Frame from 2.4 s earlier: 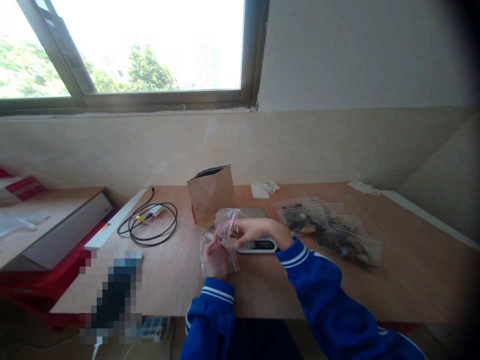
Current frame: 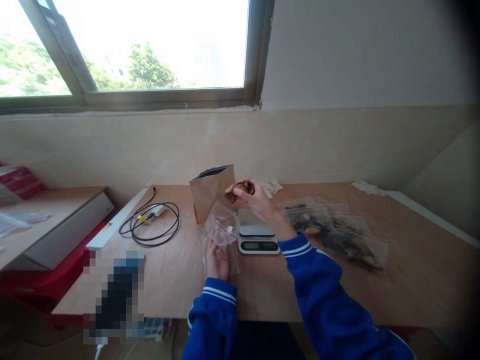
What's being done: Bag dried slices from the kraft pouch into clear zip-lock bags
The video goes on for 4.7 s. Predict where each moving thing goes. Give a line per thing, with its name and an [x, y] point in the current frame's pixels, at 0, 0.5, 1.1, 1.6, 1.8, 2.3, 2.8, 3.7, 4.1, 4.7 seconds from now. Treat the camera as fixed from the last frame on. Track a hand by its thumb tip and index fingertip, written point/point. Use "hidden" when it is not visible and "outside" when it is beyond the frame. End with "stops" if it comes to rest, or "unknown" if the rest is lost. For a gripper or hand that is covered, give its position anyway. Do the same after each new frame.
clear zip-lock bag: [222, 227] [221, 228] [221, 227] [221, 228] [222, 228] [220, 237] [223, 239] [232, 243] [226, 248] [225, 250]
bunch of dried slices: [239, 190] [222, 181] [223, 158] [220, 176] [220, 174] hidden hidden hidden hidden hidden
kraft paper pouch: [212, 194] [212, 194] [212, 194] [212, 194] [212, 194] [214, 202] [214, 203] [219, 199] stops
right hand: [236, 190]/[241, 183] [219, 186]/[219, 179] [219, 161]/[223, 154] [216, 183]/[214, 176] [216, 180]/[214, 171] [207, 185]/[215, 189] [215, 181]/[217, 182] [243, 240]/[247, 232] [258, 252]/[256, 249] [305, 231]/[302, 231]

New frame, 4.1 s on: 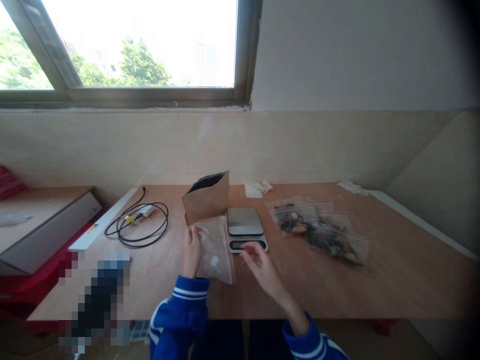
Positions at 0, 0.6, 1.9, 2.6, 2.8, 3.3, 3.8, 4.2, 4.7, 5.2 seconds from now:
clear zip-lock bag: hidden [299, 222] [252, 259] [256, 265] [256, 263] [263, 260] [240, 250] [223, 239] [213, 240] [213, 243]
left hand: [196, 226]/[200, 232] [210, 244]/[209, 239] unknown
right hand: [244, 252]/[242, 249] [291, 231]/[289, 230] [255, 260]/[253, 268] [258, 261]/[250, 262] [259, 259]/[258, 270] [294, 251]/[287, 262] [266, 246]/[258, 251] [236, 235]/[225, 236] [212, 240]/[209, 229] [213, 249]/[207, 233]

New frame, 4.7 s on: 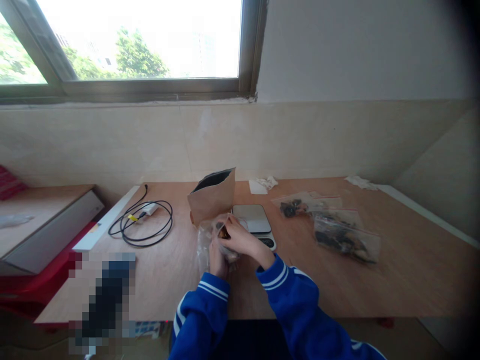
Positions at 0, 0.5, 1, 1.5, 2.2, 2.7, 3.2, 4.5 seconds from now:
bunch of dried slices: [224, 232] [226, 241] [225, 228] [226, 226] [224, 165] [222, 168] [221, 179] hidden
right hand: [220, 239]/[216, 227] [221, 248]/[214, 232] [218, 234]/[215, 221] [220, 231]/[217, 226] [224, 167]/[225, 161] [219, 169]/[217, 164] [216, 184]/[211, 178] [220, 248]/[215, 245]

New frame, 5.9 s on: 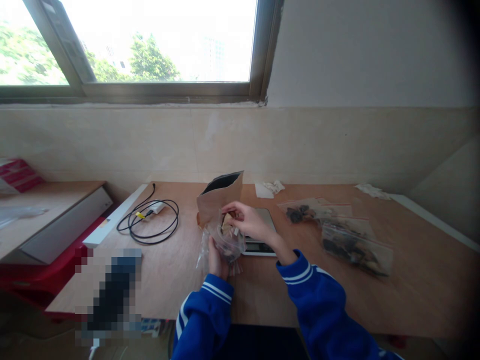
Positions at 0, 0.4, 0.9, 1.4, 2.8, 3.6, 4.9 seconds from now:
bunch of dried slices: [227, 220] [224, 166] [220, 181] [220, 187] hidden hidden hidden
bunch of dried slices: hidden hidden hidden hidden [228, 242] [227, 219] hidden
right hand: [229, 219]/[222, 212] [229, 168]/[223, 159] [219, 182]/[211, 178] [217, 185]/[212, 185] [231, 257]/[228, 252] [226, 223]/[216, 220] [237, 193]/[230, 179]

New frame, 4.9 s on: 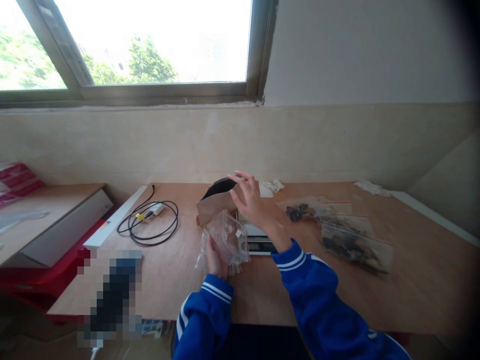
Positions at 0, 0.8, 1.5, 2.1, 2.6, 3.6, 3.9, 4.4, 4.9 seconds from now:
clear zip-lock bag: [226, 240] [229, 246] [220, 246] [220, 249] [225, 250] stops
clear zip-lock bag: [301, 212] [301, 212] [301, 212] [305, 215] [306, 248] [280, 258] [279, 264] [281, 257] [274, 245]
left hand: [211, 232]/[226, 225] [219, 236]/[223, 237] [213, 229]/[208, 231] [228, 247]/[229, 240] [265, 253]/[255, 225] [282, 259]/[288, 267] [280, 257]/[279, 270] [249, 247]/[245, 265] [248, 237]/[264, 234]
right hand: [235, 193]/[228, 180] [258, 253]/[255, 238] [293, 225]/[288, 219] [295, 220]/[292, 218] [337, 247]/[326, 242] [283, 256]/[280, 269] [279, 260]/[273, 264] [317, 254]/[317, 271] [308, 230]/[302, 244]

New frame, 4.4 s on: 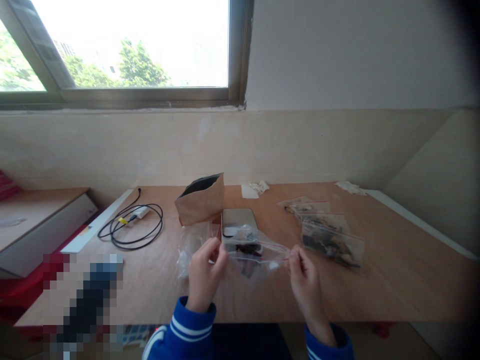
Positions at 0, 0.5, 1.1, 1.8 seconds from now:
clear zip-lock bag: [253, 255] [248, 244] [214, 240] [209, 241]
left hand: [225, 246]/[220, 264] [226, 237]/[243, 234] [206, 231]/[215, 228] [204, 235]/[208, 232]
right hand: [289, 251]/[290, 267] [278, 228]/[274, 242] [216, 234]/[208, 235] [208, 238]/[199, 231]

